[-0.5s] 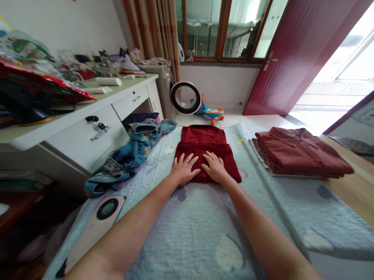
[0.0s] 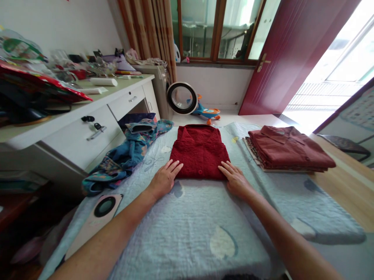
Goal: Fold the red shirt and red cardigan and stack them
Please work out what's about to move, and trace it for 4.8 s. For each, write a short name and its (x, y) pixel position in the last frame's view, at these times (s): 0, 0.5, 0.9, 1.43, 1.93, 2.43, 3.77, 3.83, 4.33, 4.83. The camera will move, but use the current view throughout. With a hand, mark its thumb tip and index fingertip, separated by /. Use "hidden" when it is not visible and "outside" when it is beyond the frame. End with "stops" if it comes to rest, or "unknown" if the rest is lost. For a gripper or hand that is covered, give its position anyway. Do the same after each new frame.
dark red button-up shirt: (199, 152) (199, 152) (199, 152) (199, 150) (200, 153) (200, 145) (200, 134) stops
left hand: (171, 178)/(183, 165) (168, 178)/(179, 164) (167, 176)/(177, 162) (172, 162)/(177, 150) (173, 173)/(180, 163) (176, 156)/(177, 151) (181, 129)/(178, 126) (181, 131)/(178, 129) (197, 130)/(193, 124) (197, 133)/(191, 129)
right hand: (231, 182)/(218, 167) (232, 181)/(219, 166) (231, 179)/(221, 166) (231, 173)/(226, 162) (234, 177)/(228, 167) (230, 159)/(231, 154) (217, 133)/(219, 129) (218, 134)/(220, 130) (204, 129)/(207, 123) (202, 133)/(206, 129)

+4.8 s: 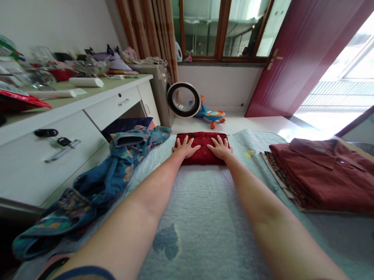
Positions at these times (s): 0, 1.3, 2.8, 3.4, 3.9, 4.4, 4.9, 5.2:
dark red button-up shirt: (203, 149) (204, 147) (203, 265) (201, 269) (201, 269) (201, 269) (201, 269) (205, 259)
left hand: (201, 146)/(193, 139) (189, 143)/(188, 142) (207, 253)/(208, 222) (203, 245)/(203, 214) (191, 256)/(188, 220) (191, 258)/(188, 223) outside/(208, 246) (158, 242)/(148, 207)
right hand: (207, 145)/(212, 138) (222, 144)/(223, 146) (210, 242)/(204, 213) (207, 237)/(204, 210) (205, 245)/(206, 214) (219, 240)/(226, 210) (221, 263)/(220, 231) (249, 239)/(255, 216)

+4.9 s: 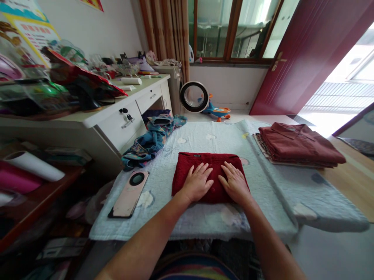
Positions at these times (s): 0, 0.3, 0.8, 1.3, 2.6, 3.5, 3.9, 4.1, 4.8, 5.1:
dark red button-up shirt: (210, 177) (211, 177) (212, 175) (218, 144) (213, 178) (213, 181) stops
left hand: (212, 182)/(214, 170) (187, 167)/(179, 154) (189, 162)/(188, 155) (189, 147)/(186, 140) (190, 191)/(202, 179) (179, 167)/(180, 165) (186, 158)/(184, 160) (188, 154)/(185, 156) (198, 166)/(204, 159) (189, 171)/(191, 163)
right hand: (220, 176)/(220, 166) (236, 170)/(242, 164) (237, 168)/(236, 166) (243, 155)/(244, 144) (244, 196)/(229, 180) (207, 188)/(206, 171) (205, 195)/(201, 178) (204, 196)/(199, 180) stops

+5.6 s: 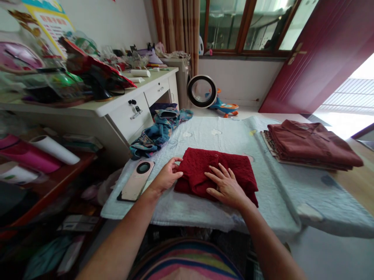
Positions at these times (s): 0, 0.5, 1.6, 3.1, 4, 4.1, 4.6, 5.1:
left hand: (185, 174)/(183, 161) (190, 171)/(199, 161) (226, 177)/(228, 168) (193, 165)/(186, 157) (194, 153)/(190, 142) (189, 152)/(180, 139) (201, 171)/(200, 171) (201, 169)/(199, 163)
right hand: (207, 190)/(204, 174) (207, 191)/(204, 175) (255, 179)/(255, 174) (244, 169)/(249, 164) (246, 184)/(252, 172) (252, 178)/(254, 169) (220, 151)/(222, 155) (227, 153)/(225, 151)

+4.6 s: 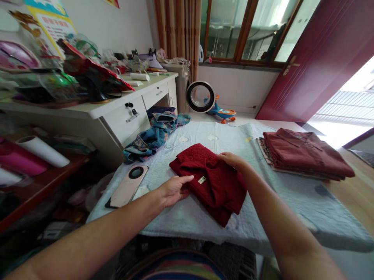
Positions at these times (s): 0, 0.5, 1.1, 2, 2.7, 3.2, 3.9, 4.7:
dark red button-up shirt: (209, 180) (215, 182) (203, 184) stops
left hand: (195, 178)/(194, 178) (195, 176)/(194, 169) (199, 159)/(202, 156) (210, 167)/(208, 166) (212, 173)/(215, 162) (212, 173)/(213, 161) (212, 173)/(211, 161) unknown
right hand: (215, 158)/(217, 161) (222, 159)/(220, 158) (235, 188)/(237, 185) (218, 192)/(213, 182) (217, 174)/(219, 162) (222, 156)/(218, 155) (217, 156)/(216, 152) (222, 161)/(223, 164)

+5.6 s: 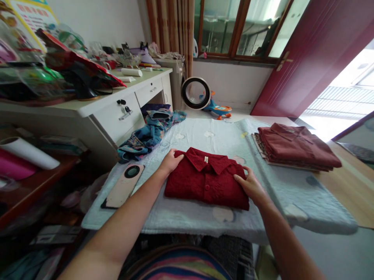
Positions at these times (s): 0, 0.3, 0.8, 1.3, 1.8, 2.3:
left hand: (183, 155)/(179, 151) (190, 163)/(189, 153) (209, 186)/(201, 163) (211, 187)/(204, 170) (208, 180)/(203, 168) (208, 182)/(200, 164)
right hand: (235, 174)/(241, 166) (230, 168)/(227, 163) (208, 164)/(209, 166) (218, 167)/(214, 167) (222, 174)/(216, 170) (213, 178)/(217, 165)

